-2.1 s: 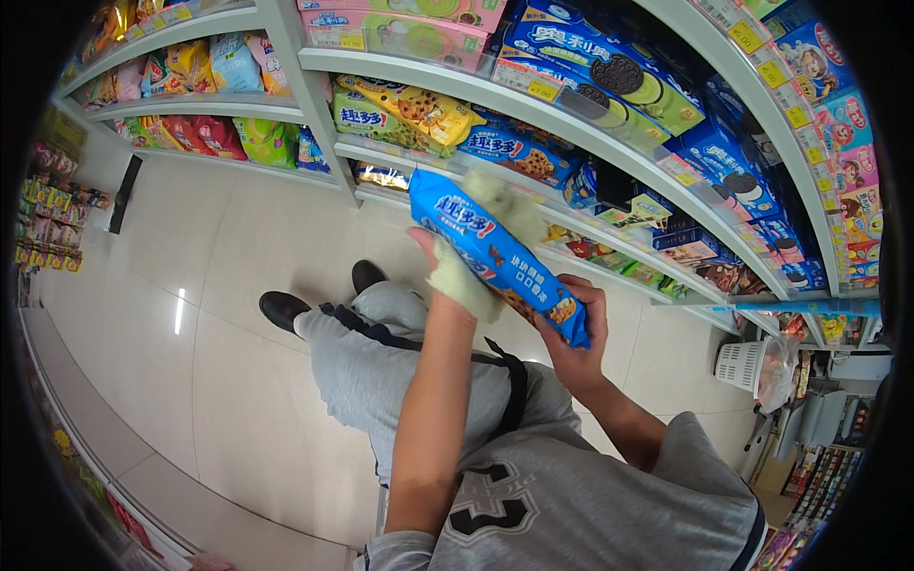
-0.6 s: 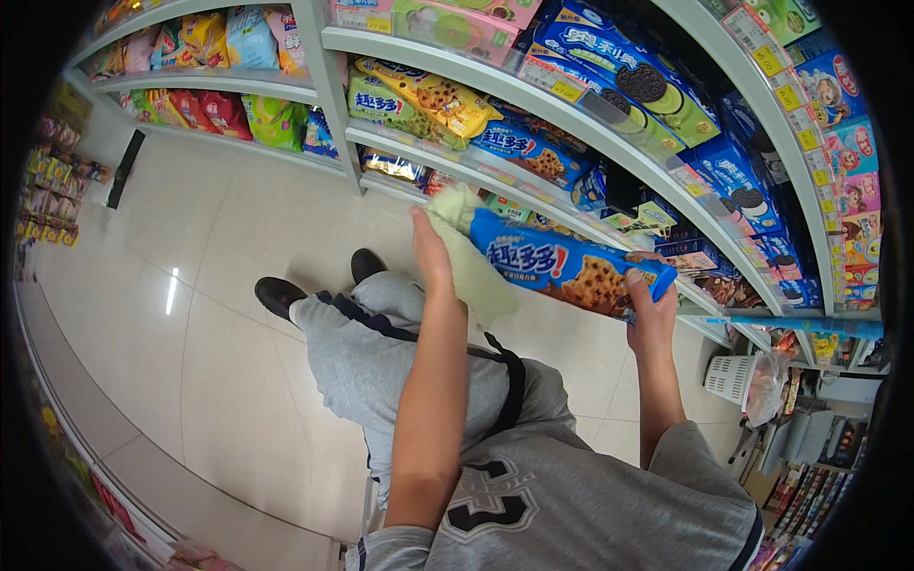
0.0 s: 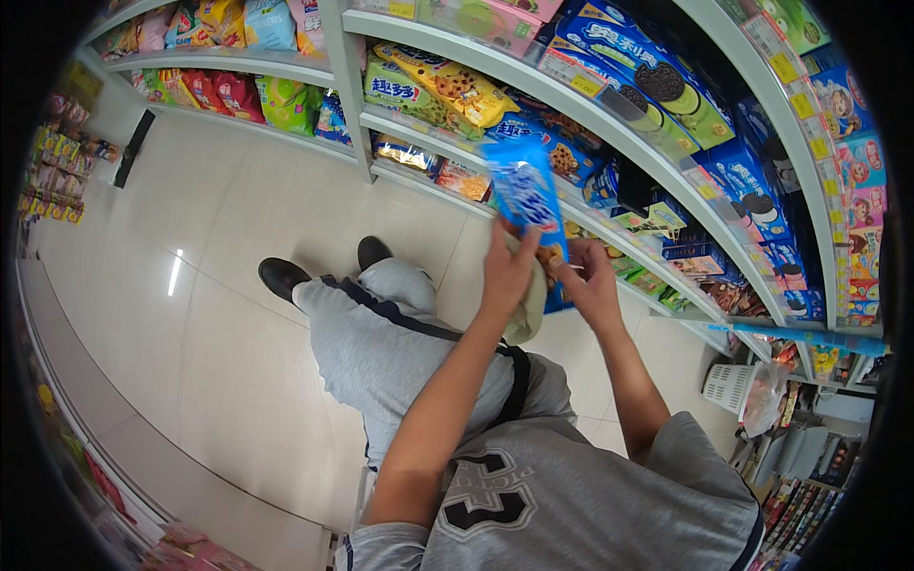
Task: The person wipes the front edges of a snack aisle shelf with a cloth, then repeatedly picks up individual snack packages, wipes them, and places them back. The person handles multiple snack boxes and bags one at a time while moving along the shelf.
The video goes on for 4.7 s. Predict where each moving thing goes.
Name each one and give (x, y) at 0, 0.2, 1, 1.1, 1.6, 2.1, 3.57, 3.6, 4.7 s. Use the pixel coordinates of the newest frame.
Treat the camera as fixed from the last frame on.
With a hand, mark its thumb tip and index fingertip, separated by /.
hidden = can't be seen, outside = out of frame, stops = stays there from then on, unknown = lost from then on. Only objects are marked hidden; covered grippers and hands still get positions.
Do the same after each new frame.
light green cloth: (524, 297) (549, 320) (556, 296) (556, 292) (557, 294) (551, 306) (597, 296) (590, 301) (569, 273)
blue Chips Ahoy cookie pack: (531, 214) (578, 235) (538, 141) (536, 143) (535, 160) stops
yellow Chips Ahoy cookie pack: (450, 84) (450, 84) (450, 84) (450, 84) (432, 70) (559, 114) (557, 136) stops
left hand: (537, 228)/(517, 209) (581, 274)/(548, 231) (585, 274)/(546, 242) (585, 273)/(546, 241) (582, 268)/(543, 240) (582, 268)/(543, 240) (585, 276)/(582, 274) (591, 280)/(588, 277) (584, 276)/(569, 264)
right hand: (556, 263)/(566, 244) (575, 238)/(579, 227) (546, 156)/(547, 136) (542, 160)/(545, 139) (451, 105)/(481, 62) (586, 154)/(609, 128) (616, 299)/(609, 297) (616, 295)/(609, 295) (650, 211)/(641, 210)

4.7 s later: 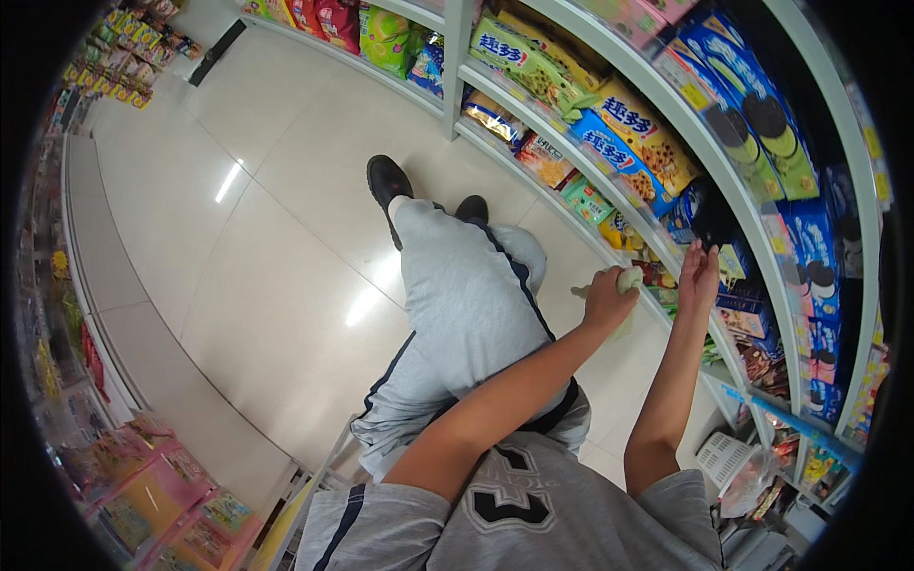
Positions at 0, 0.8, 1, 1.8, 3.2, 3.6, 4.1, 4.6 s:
light green cloth: (623, 284) (596, 288) (597, 285) (592, 260) (649, 252) (631, 341) (642, 303) (608, 330)
blue mini Oreo cup: (685, 214) (685, 214) (685, 214) (685, 214) (686, 276) (703, 314) (713, 299) (661, 323)
left hand: (636, 291)/(625, 275) (648, 290)/(647, 279) (651, 297)/(650, 284) (600, 258)/(594, 247) (653, 260)/(643, 233) (661, 267)/(673, 288) (654, 276)/(656, 274) (655, 272)/(661, 274)
right hand: (715, 250)/(707, 247) (595, 56)/(579, 56) (562, 45)/(547, 47) (721, 267)/(752, 246) (658, 291)/(710, 251) (664, 329)/(742, 324) (676, 300)/(749, 315) (640, 361)/(676, 298)

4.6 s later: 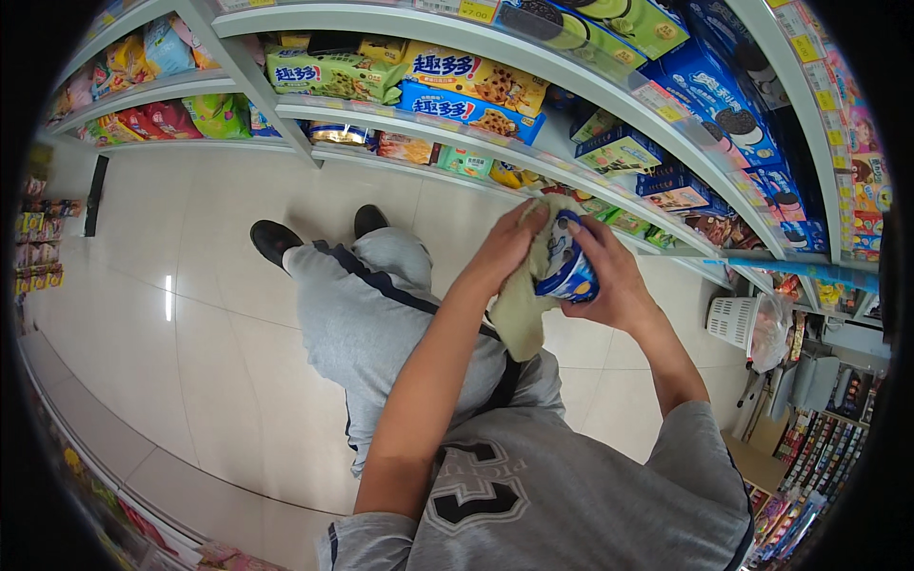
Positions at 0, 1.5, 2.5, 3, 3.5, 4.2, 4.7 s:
light green cloth: (524, 285) (524, 235) (513, 253) (523, 292) (546, 228) (540, 229) (545, 241)
blue mini Oreo cup: (568, 258) (570, 127) stops
green Oreo wafer roll box: (618, 151) (618, 151) (563, 249) (558, 258) (592, 238) (581, 216) (594, 226)
green Oreo wafer roll box: (596, 124) hidden hidden hidden hidden hidden (633, 149)
left hand: (543, 207)/(556, 202) (529, 217)/(520, 200) (503, 192)/(530, 195) (530, 203)/(568, 219) (566, 265)/(553, 218) (567, 242)/(549, 204) (576, 249)/(562, 215)
right hand: (574, 299)/(576, 223) (560, 152)/(593, 124) (580, 285)/(614, 258) (588, 232)/(574, 221) (632, 201)/(616, 194) (631, 96)/(639, 83) (651, 122)/(653, 119)

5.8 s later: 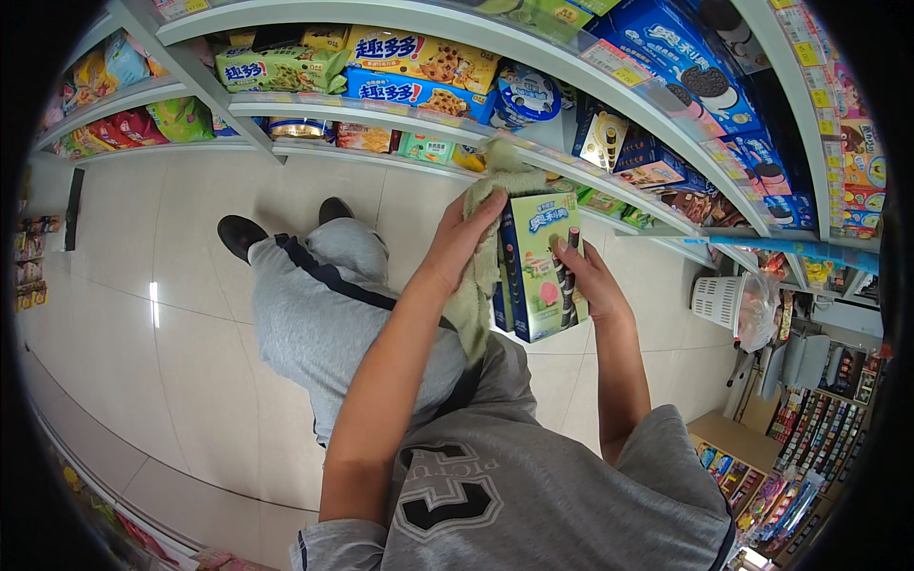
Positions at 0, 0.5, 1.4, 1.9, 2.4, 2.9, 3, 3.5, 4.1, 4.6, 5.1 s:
green Oreo wafer roll box: (544, 266) (580, 217) (579, 130) (568, 128) (573, 126) (574, 126) (574, 126) (575, 131) stops
green Oreo wafer roll box: (503, 278) (540, 207) (554, 116) (552, 116) (549, 117) (550, 118) (550, 118) (550, 121) hidden hidden hidden
left hand: (499, 190)/(504, 190) (512, 213)/(506, 203) (493, 204)/(493, 201) (487, 204)/(486, 204) (484, 203)/(485, 204) (483, 203)/(485, 203) (483, 203)/(484, 203) (485, 203)/(485, 203) (488, 202)/(489, 200) (490, 201)/(492, 199) (476, 200)/(481, 197)
right hand: (554, 245)/(544, 235) (596, 202)/(599, 181) (594, 139)/(602, 116) (572, 133)/(594, 99) (584, 137)/(595, 98) (584, 139)/(596, 96) (584, 139)/(597, 96) (585, 142)/(598, 99) (525, 118)/(542, 61) (522, 114)/(536, 57) (514, 123)/(530, 71)

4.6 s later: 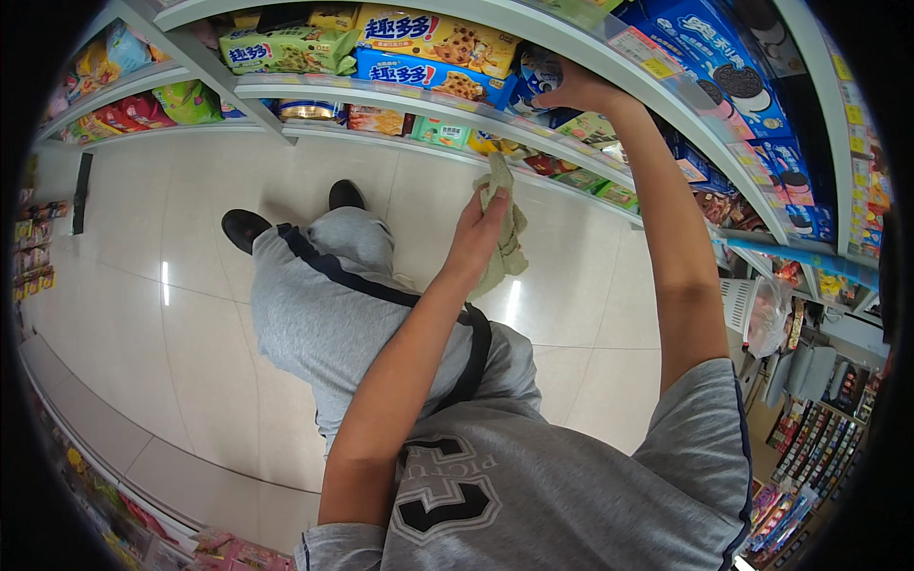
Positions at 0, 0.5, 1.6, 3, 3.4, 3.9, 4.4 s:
light green cloth: (504, 233) (496, 231) (654, 298) (663, 226) (667, 229) (574, 286) (506, 242)
left hand: (504, 192)/(507, 189) (490, 190)/(495, 186) (651, 276)/(648, 240) (399, 364)/(396, 337) (472, 390)/(468, 368) (575, 296)/(572, 267) (490, 217)/(500, 212)
right hand: (541, 101)/(557, 42) (533, 110)/(551, 56) (695, 295)/(712, 264) (678, 237)/(661, 211) (679, 237)/(670, 216) (590, 314)/(577, 288) (647, 120)/(647, 106)

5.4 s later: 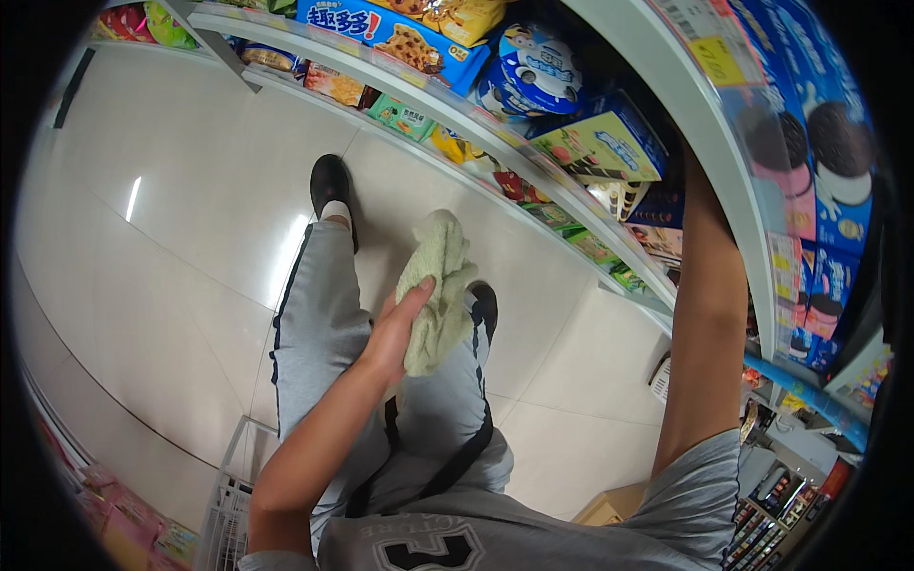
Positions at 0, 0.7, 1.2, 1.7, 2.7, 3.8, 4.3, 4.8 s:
light green cloth: (437, 290) (444, 295) (444, 301) (410, 357) hidden (484, 408) (531, 391) (505, 466)
cream and blue Oreo wafer roll box: (617, 196) (642, 187) (636, 194) (628, 183) (636, 188) (646, 198) stops
pair of pink and blue Oreo wafer roll boxes: (657, 231) (657, 231) (657, 231) (657, 231) (657, 231) (664, 225) (685, 311) (599, 464)
left hand: (427, 280)/(440, 278) (435, 282)/(449, 277) (434, 281)/(454, 278) (372, 337)/(414, 314) unknown
right hand: (674, 125)/(690, 115) (690, 130)/(708, 122) (656, 192)/(682, 146) (645, 184)/(670, 137) (625, 200)/(687, 149) (681, 240)/(715, 199) (682, 351)/(729, 334) (607, 548)/(675, 497)

